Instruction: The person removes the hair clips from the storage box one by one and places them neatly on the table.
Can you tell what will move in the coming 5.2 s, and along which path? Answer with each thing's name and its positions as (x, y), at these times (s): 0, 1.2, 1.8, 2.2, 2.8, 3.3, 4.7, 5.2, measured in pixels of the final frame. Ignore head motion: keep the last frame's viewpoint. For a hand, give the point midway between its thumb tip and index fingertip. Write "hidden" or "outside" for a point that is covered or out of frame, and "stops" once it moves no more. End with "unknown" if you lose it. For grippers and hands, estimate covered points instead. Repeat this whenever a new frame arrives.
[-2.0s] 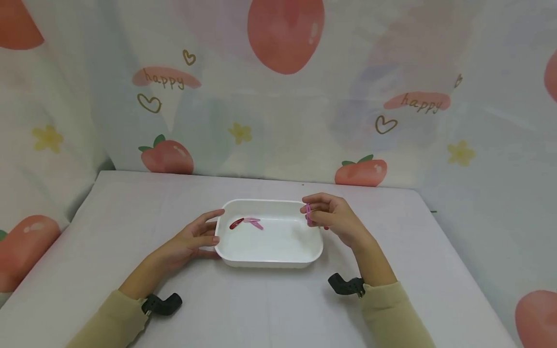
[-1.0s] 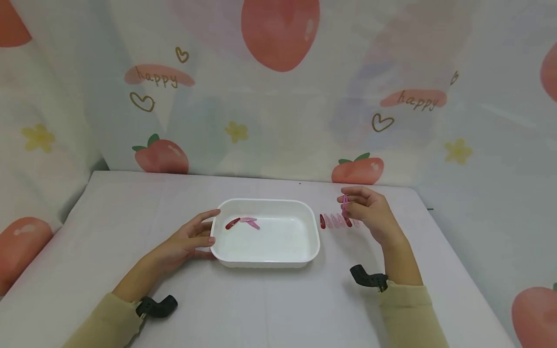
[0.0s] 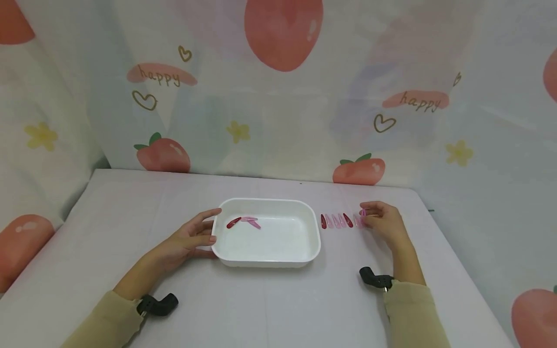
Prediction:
red hair clip: (233, 222) (233, 222) (233, 222) (233, 222) (233, 222) (235, 230) (250, 239) (249, 239)
right hand: (372, 211) (358, 202) (314, 207) (282, 210) (248, 220) (247, 228) (259, 238) (257, 239)

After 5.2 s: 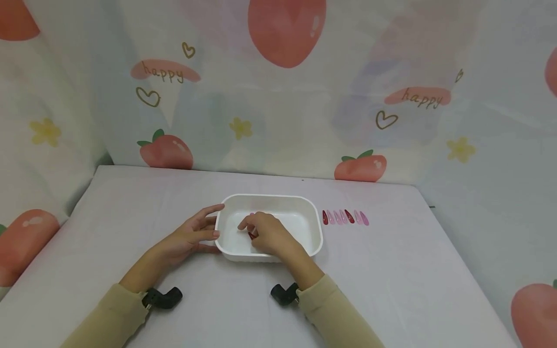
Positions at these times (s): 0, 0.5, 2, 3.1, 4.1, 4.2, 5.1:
red hair clip: (252, 235) (251, 230) (293, 200) (318, 193) (346, 203) (348, 203) (370, 215)
right hand: (259, 234) (258, 231) (299, 194) (326, 185) (353, 191) (355, 192) (377, 203)

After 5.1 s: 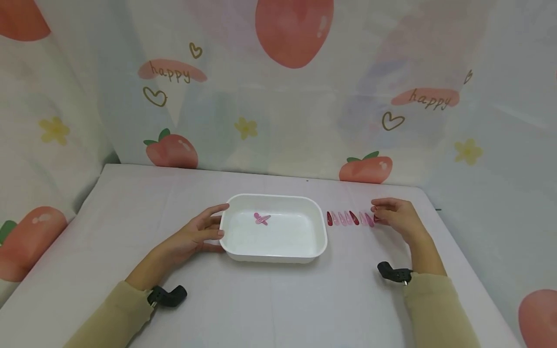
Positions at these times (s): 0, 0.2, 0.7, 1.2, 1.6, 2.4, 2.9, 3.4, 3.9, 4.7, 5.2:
right hand: (382, 205) (383, 208) (383, 211) (366, 200) (332, 199) (276, 194) (272, 201) (268, 219) (271, 218) (274, 226) (271, 218)

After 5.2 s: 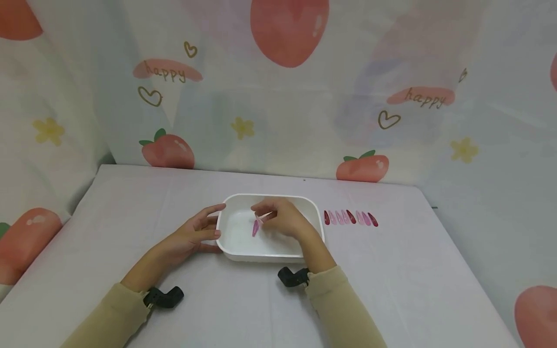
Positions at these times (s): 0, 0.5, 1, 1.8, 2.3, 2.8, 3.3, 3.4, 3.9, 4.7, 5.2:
pale pink hair clip: (263, 216) (260, 209) (271, 201) (302, 198) (330, 201) (352, 205) (371, 207) (374, 209) (382, 216) stops
right hand: (268, 218) (268, 208) (279, 199) (309, 197) (336, 198) (360, 201) (378, 200) (381, 202) (389, 209) (373, 198) (332, 200)

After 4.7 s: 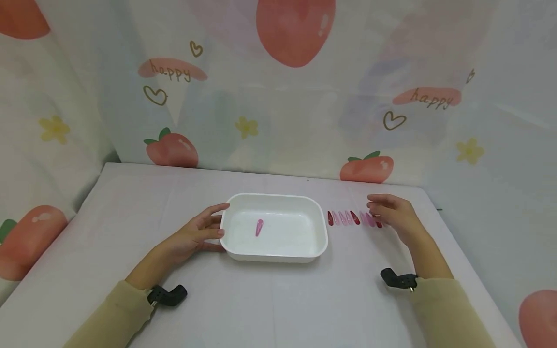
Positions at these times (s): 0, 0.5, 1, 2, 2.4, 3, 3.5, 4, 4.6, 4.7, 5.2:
bright pink hair clip: (259, 227) (259, 227) (259, 227) (259, 227) (261, 224) (271, 224) (287, 220) (305, 212) (321, 204) (323, 204) (330, 205)
right hand: (378, 199) (336, 200) (303, 204) (271, 224) (265, 224) (273, 212) (291, 211) (311, 202) (329, 197) (331, 196) (338, 199)

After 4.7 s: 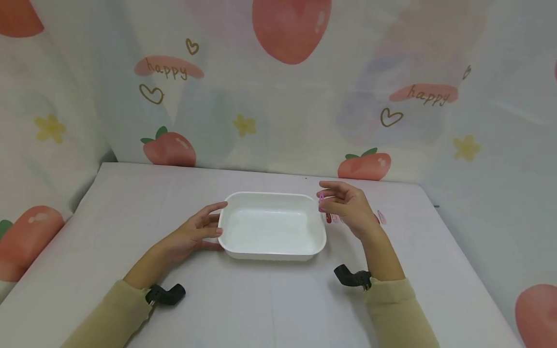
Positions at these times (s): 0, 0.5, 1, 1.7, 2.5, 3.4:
bright pink hair clip: (321, 201) (328, 202) (326, 209) (326, 213) (386, 211) (391, 216)
right hand: (329, 194) (336, 196) (332, 202) (335, 206) (395, 203) (400, 209)

